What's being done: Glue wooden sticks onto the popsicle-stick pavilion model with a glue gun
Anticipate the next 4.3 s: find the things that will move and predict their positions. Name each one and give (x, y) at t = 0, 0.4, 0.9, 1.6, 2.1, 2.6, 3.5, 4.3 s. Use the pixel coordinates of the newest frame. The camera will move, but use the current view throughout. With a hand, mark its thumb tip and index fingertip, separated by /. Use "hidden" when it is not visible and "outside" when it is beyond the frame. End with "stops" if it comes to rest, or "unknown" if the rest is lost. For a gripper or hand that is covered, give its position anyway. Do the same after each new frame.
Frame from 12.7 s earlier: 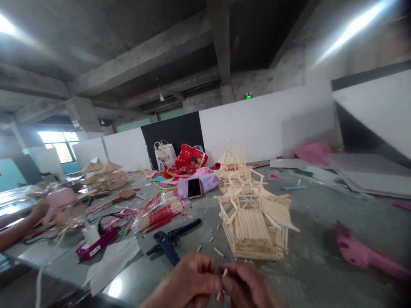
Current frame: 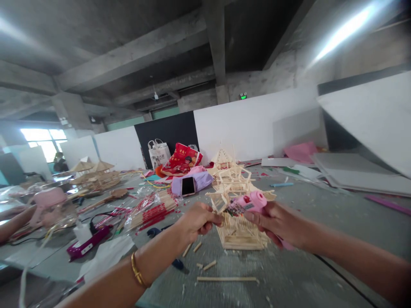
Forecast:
pink hot glue gun: (254, 207) (254, 207) (253, 205) (267, 201) (278, 201) (283, 204) (289, 201) (272, 217)
right hand: (245, 217)/(263, 230) (244, 214)/(262, 232) (243, 212)/(260, 230) (255, 207)/(281, 229) (268, 209)/(291, 233) (274, 213)/(295, 240) (278, 210)/(300, 236) (263, 228)/(283, 250)

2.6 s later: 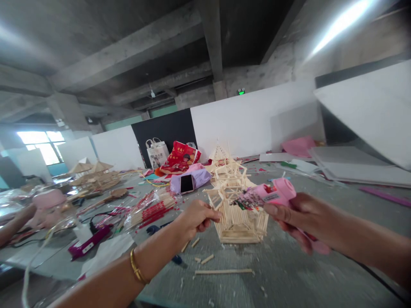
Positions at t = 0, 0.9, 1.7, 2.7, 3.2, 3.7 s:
pink hot glue gun: (275, 198) (281, 195) (264, 211) (253, 215) (276, 209) (298, 199)
left hand: (221, 216)/(217, 217) (223, 216)/(218, 216) (222, 219)/(217, 208) stops
right hand: (266, 207)/(287, 233) (270, 204)/(291, 228) (256, 222)/(276, 242) (244, 224)/(271, 248) (266, 215)/(283, 244) (284, 205)/(301, 235)

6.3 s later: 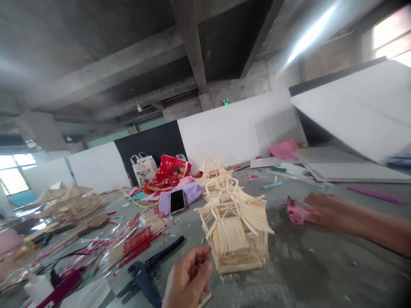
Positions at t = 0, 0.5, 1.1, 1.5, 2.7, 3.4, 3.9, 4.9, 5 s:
pink hot glue gun: (307, 206) (311, 218) stops
left hand: (215, 258)/(211, 252) (208, 258)/(208, 247) (216, 243)/(214, 259) (216, 243)/(214, 260) (215, 242)/(211, 260) (215, 244)/(212, 263) (216, 244)/(213, 264) (164, 282)/(162, 269) (164, 282)/(164, 275)

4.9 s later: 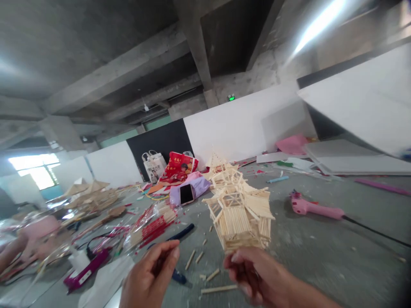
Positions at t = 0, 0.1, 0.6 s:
left hand: (181, 252)/(178, 245) (180, 254)/(180, 250) (186, 256)/(188, 257)
right hand: (235, 260)/(224, 267) (236, 275)/(227, 286) (254, 287)/outside

